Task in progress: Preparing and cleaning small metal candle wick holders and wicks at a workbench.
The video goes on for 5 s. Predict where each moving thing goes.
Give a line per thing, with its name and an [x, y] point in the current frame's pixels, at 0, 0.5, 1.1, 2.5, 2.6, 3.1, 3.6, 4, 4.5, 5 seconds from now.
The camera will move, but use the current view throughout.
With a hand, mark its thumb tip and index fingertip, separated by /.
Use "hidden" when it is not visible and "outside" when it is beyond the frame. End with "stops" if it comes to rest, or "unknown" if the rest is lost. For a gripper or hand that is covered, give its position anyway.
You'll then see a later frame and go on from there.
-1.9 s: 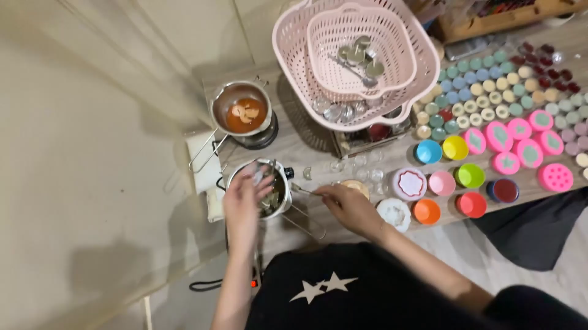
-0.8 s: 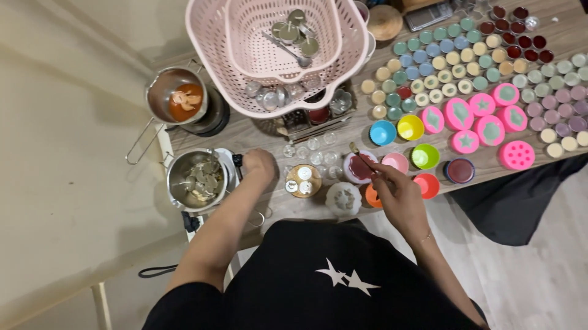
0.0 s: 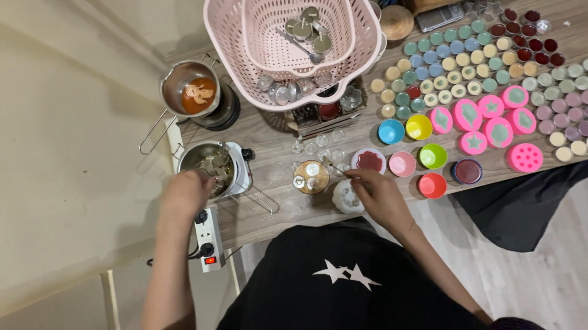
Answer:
small gold spoon: [341, 171] [340, 177] [357, 185] [321, 175] [322, 177] [338, 166] [351, 161] [344, 162] [354, 125] [306, 87]
empty metal tealight cup: hidden hidden hidden [191, 151] [227, 105] hidden hidden hidden hidden hidden
green tealight in metal cup: hidden hidden hidden hidden hidden hidden hidden hidden [267, 46] [221, 112]
left hand: [213, 180]/[207, 184] [302, 188]/[307, 180] [275, 173]/[268, 160] [200, 142]/[189, 131] [232, 106]/[223, 91] [321, 33]/[310, 28] [307, 34]/[306, 36] [305, 38]/[304, 38] [247, 54]/[255, 62] [207, 123]/[217, 123]
right hand: [354, 183]/[350, 171] [353, 189]/[348, 177] [368, 192]/[363, 183] [336, 184]/[328, 175] [335, 186]/[328, 176] [352, 180]/[347, 168] [367, 173]/[361, 161] [358, 172]/[353, 162] [350, 127]/[349, 120] [309, 91]/[309, 84]

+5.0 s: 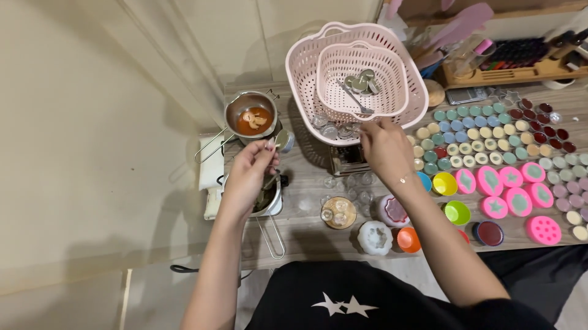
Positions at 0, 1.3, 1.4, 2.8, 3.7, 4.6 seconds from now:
green tealight in metal cup: [285, 140] [239, 204] [240, 202] [230, 190] [232, 197] [234, 202]
left hand: [271, 148]/[278, 149] [224, 203]/[249, 196] [228, 202]/[248, 199] [221, 188]/[238, 181] [215, 191]/[239, 182] [218, 193]/[242, 191]
right hand: [363, 135]/[363, 128] [238, 224]/[237, 191] [236, 222]/[235, 197] [233, 198]/[242, 198] [361, 135]/[380, 138] [379, 139]/[371, 138]

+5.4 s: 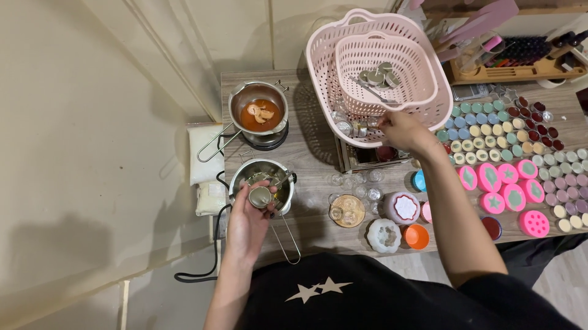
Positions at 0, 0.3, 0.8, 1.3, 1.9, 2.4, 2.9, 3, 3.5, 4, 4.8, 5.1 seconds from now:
small gold spoon: [377, 126] [368, 128] [326, 160] [295, 175] [294, 178] [274, 203] [277, 201] [278, 201] [281, 204] [279, 204] [273, 205] [274, 203]
green tealight in metal cup: [260, 196] [269, 198] [315, 184] [285, 192] [254, 200] [257, 197] [261, 197] [262, 196] [266, 199] [266, 200] [258, 199] [260, 201]
left hand: [244, 185]/[268, 185] [259, 188]/[278, 184] [335, 170]/[331, 150] [296, 178]/[306, 168] [232, 192]/[256, 177] [242, 191]/[270, 175] [246, 185]/[271, 188] [249, 185]/[271, 189] [257, 189]/[274, 195] [255, 190]/[272, 196] [246, 192]/[269, 195] [254, 194]/[266, 201]
right hand: [384, 127]/[382, 127] [376, 129]/[371, 128] [337, 160]/[331, 158] [301, 190]/[296, 185] [306, 186]/[303, 188] [291, 214]/[284, 215] [291, 212]/[286, 214] [291, 211]/[287, 216] [294, 211]/[289, 220] [289, 210]/[285, 219] [281, 211]/[282, 219] [284, 209]/[281, 217]

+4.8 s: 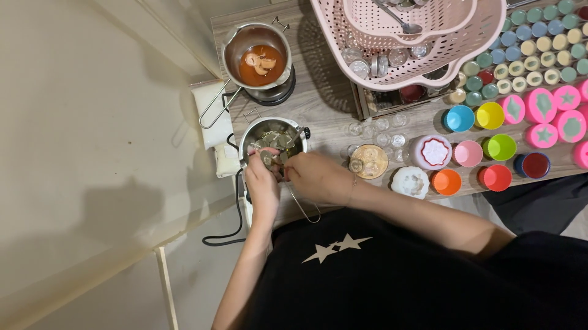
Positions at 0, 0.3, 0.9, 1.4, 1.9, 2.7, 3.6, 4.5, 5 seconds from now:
small gold spoon: [281, 165] [281, 164] [276, 159] [281, 158] [278, 160] [291, 144] [286, 158] [283, 145] [280, 153]
green tealight in metal cup: [266, 159] [268, 161] [255, 157] [260, 156] [261, 156] [257, 163] [269, 155] [265, 145] [267, 148]
left hand: [252, 153]/[278, 155] [260, 155]/[275, 161] [240, 141]/[268, 152] [244, 144]/[271, 150] [245, 148]/[273, 151] [239, 155]/[270, 158] [259, 152]/[273, 150] [255, 137]/[269, 141] [254, 142]/[267, 143]
right hand: [289, 171]/[293, 179] [292, 169]/[291, 177] [289, 162]/[286, 176] [292, 164]/[288, 170] [289, 166]/[286, 171] [292, 142]/[295, 150] [291, 165]/[292, 169] [292, 148]/[293, 155] [287, 161]/[288, 164]

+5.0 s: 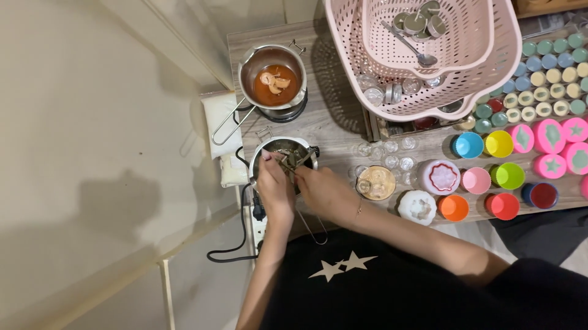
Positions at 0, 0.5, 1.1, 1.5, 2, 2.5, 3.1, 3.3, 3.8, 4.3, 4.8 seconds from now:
small gold spoon: [292, 169] [295, 166] [299, 166] [301, 157] [299, 159] [295, 160] [307, 162] [309, 164] [300, 172] [324, 169] [386, 162]
green tealight in metal cup: [278, 162] [276, 170] [271, 171] [272, 168] [276, 167] [272, 168] [253, 164] [253, 167] [268, 173] [277, 173] [388, 85]
left hand: [267, 156]/[278, 157] [261, 154]/[280, 163] [263, 151]/[278, 164] [264, 147]/[279, 165] [267, 145]/[270, 164] [263, 146]/[269, 171] [237, 147]/[261, 164] [235, 153]/[263, 163] [265, 165]/[274, 163] [281, 179]/[272, 154] [386, 93]/[372, 71]
right hand: [299, 178]/[299, 180] [306, 172]/[301, 177] [307, 170]/[303, 167] [311, 163]/[307, 157] [308, 168]/[302, 159] [313, 164]/[295, 152] [321, 171]/[308, 155] [321, 173]/[314, 161] [306, 179]/[296, 163] [324, 170]/[324, 173] [396, 175]/[384, 173]

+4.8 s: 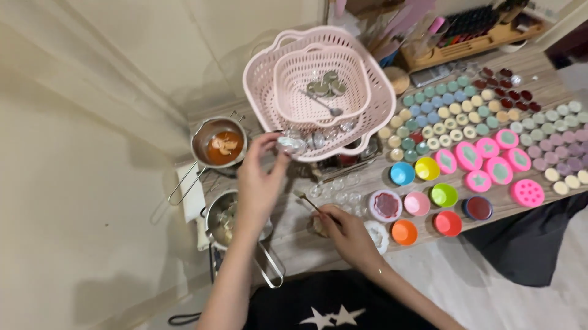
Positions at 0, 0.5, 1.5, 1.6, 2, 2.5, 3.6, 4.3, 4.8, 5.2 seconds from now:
small gold spoon: [314, 206] [368, 187] [395, 169] [369, 189] [277, 226] [241, 235] [241, 236] [240, 233] [237, 230] [238, 227]
green tealight in metal cup: hidden hidden [266, 165] [253, 198] [224, 223] [225, 226] [229, 225] [230, 224] [228, 222] [225, 222]
left hand: [288, 152]/[277, 136] [317, 74]/[316, 69] [260, 151]/[264, 150] [242, 189]/[249, 186] [209, 223]/[221, 212] [209, 218]/[233, 208] [218, 222]/[235, 213] [216, 218]/[238, 211] [215, 218]/[234, 208] [206, 213]/[234, 211]
right hand: [323, 217]/[316, 216] [379, 200]/[370, 197] [404, 179]/[396, 177] [380, 193]/[371, 192] [291, 234]/[284, 242] [249, 242]/[248, 247] [248, 243]/[246, 245] [248, 239]/[246, 243] [246, 238]/[245, 243] [247, 232]/[244, 239]

